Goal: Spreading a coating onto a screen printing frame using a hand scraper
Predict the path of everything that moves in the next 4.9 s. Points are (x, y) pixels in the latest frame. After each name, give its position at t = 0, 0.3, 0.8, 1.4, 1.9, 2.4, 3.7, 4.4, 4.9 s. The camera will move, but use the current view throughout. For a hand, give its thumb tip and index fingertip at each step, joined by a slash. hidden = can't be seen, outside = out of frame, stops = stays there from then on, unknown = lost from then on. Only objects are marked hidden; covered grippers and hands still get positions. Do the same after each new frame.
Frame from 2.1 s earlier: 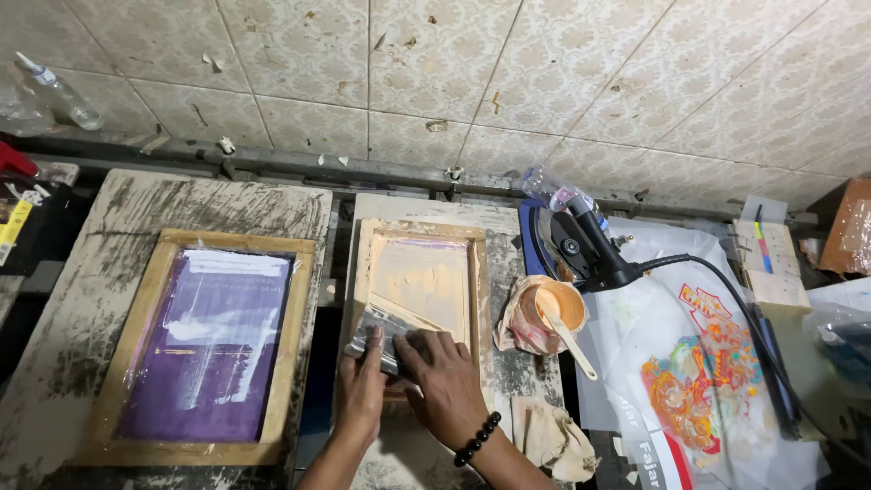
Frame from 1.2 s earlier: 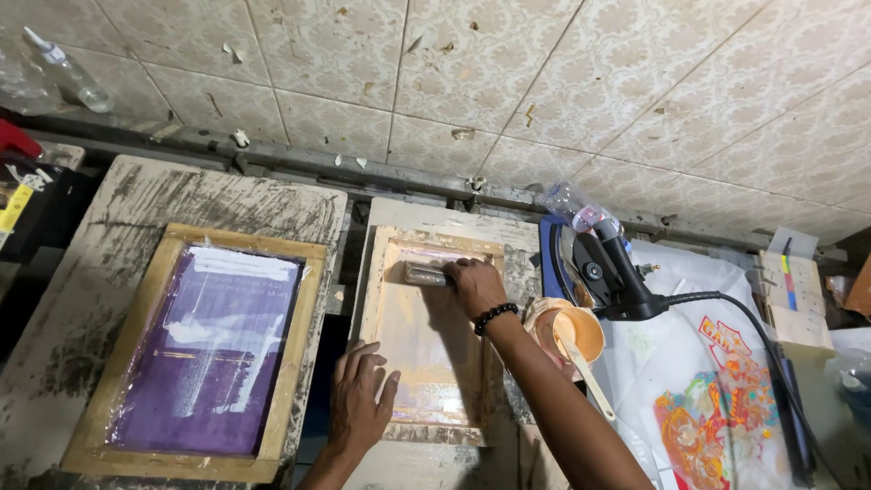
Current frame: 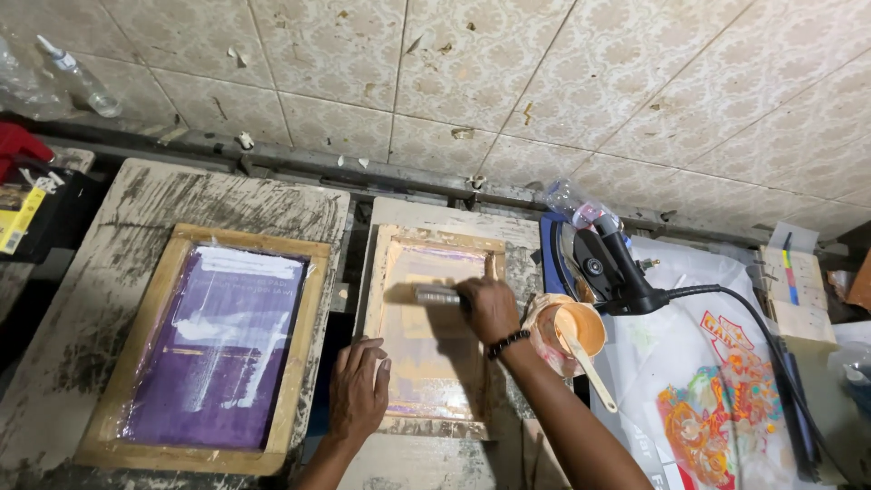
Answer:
metal hand scraper (squeegee): (446, 295) (433, 289) (436, 289) (438, 264) (437, 371) (437, 359) (436, 359) (434, 355) (430, 337)
right hand: (465, 283)/(455, 290) (457, 284)/(455, 292) (446, 287)/(443, 278) (460, 261)/(446, 259) (450, 359)/(446, 364) (449, 352)/(443, 349) (447, 350)/(445, 355) (456, 350)/(444, 349) (447, 336)/(432, 325)

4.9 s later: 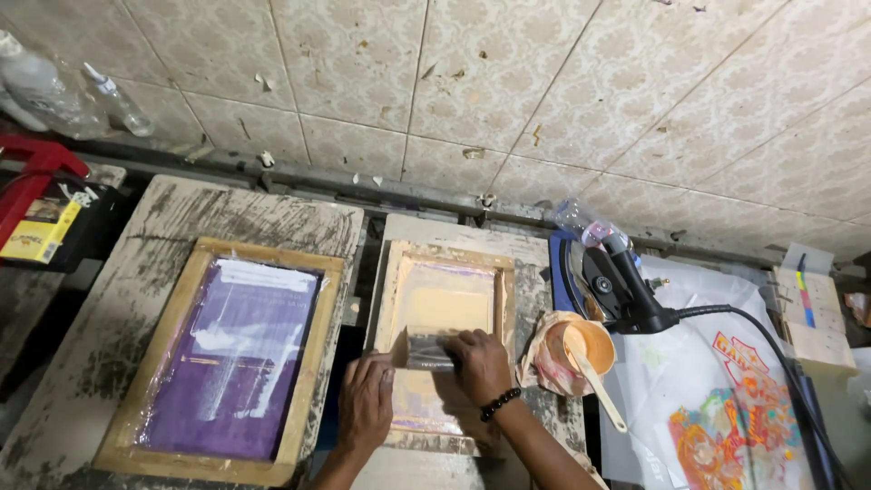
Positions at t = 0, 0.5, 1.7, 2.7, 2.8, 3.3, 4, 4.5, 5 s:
metal hand scraper (squeegee): (440, 353) (443, 292) (452, 285) (447, 380) (452, 331) (448, 375) (449, 379) (437, 323) (446, 320)
right hand: (456, 351)/(442, 340) (458, 290)/(452, 288) (468, 285)/(461, 282) (460, 377)/(450, 371) (470, 328)/(460, 327) (456, 364)/(456, 368) (463, 368)/(453, 369) (447, 315)/(446, 315) (464, 310)/(456, 317)

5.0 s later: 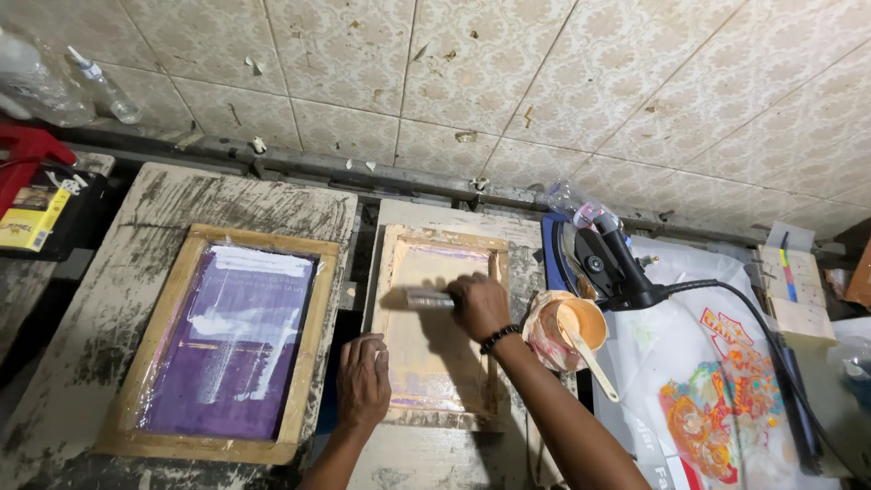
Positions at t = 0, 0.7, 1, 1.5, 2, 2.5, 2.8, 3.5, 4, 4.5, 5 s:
metal hand scraper (squeegee): (440, 299) (447, 268) (444, 355) (432, 312) (439, 263) (439, 366) (437, 298) (446, 305) (442, 289) (448, 298) (427, 361)
right hand: (458, 289)/(450, 296) (462, 269)/(454, 261) (459, 345)/(450, 345) (438, 306)/(437, 300) (455, 265)/(444, 261) (453, 355)/(457, 359) (444, 298)/(440, 290) (461, 298)/(460, 301) (455, 286)/(449, 282) (464, 286)/(458, 293) (444, 354)/(437, 352)

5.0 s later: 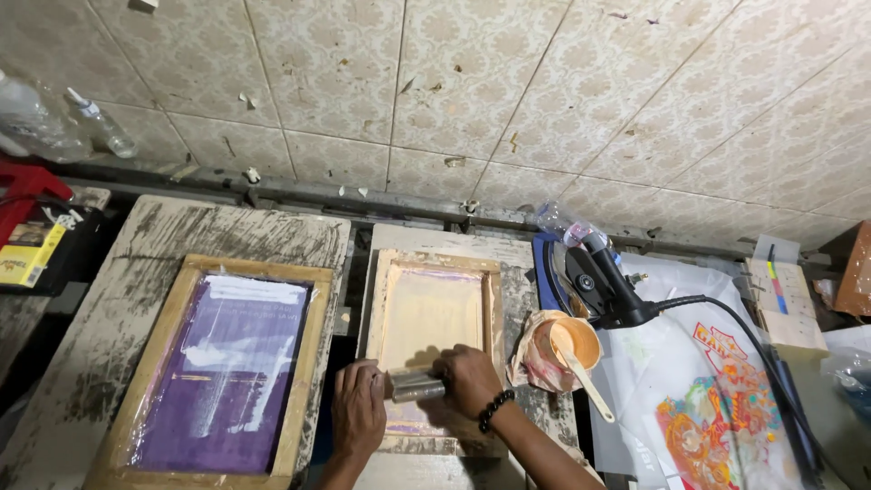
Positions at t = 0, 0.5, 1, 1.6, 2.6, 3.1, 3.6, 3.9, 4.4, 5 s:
metal hand scraper (squeegee): (423, 385) (432, 338) (440, 285) (443, 352) (442, 352) (437, 309) (449, 289) (444, 347) (440, 311) (440, 289)
right hand: (440, 378)/(433, 375) (439, 337)/(437, 326) (456, 283)/(446, 275) (462, 352)/(458, 345) (459, 339)/(458, 343) (445, 305)/(445, 305) (463, 287)/(453, 278) (456, 335)/(457, 340) (451, 307)/(450, 306) (457, 293)/(449, 286)

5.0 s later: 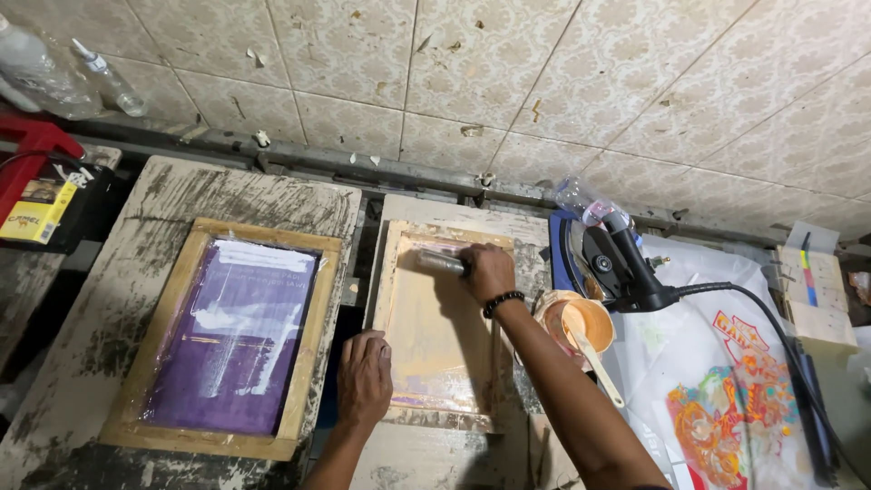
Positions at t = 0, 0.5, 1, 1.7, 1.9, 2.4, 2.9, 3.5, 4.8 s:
metal hand scraper (squeegee): (448, 263) (431, 367) (438, 323) (451, 308) (445, 367) (441, 322) (442, 260) (440, 303) (446, 354)
right hand: (465, 267)/(457, 259) (444, 362)/(440, 357) (447, 320)/(440, 312) (466, 299)/(470, 304) (459, 358)/(455, 359) (452, 322)/(445, 312) (456, 263)/(454, 258) (452, 288)/(453, 296) (462, 355)/(459, 342)

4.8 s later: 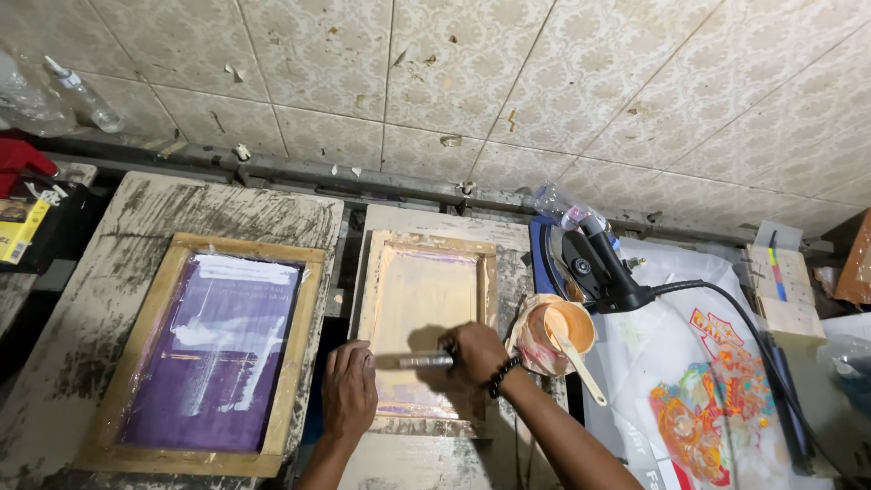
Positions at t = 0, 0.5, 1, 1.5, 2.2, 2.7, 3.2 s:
metal hand scraper (squeegee): (433, 361) (427, 368) (414, 295) (424, 345) (437, 273) (432, 376) (421, 311)
right hand: (448, 360)/(445, 349) (442, 360)/(433, 355) (430, 293)/(425, 293) (447, 335)/(436, 334) (459, 270)/(449, 272) (446, 366)/(443, 371) (427, 310)/(427, 301)

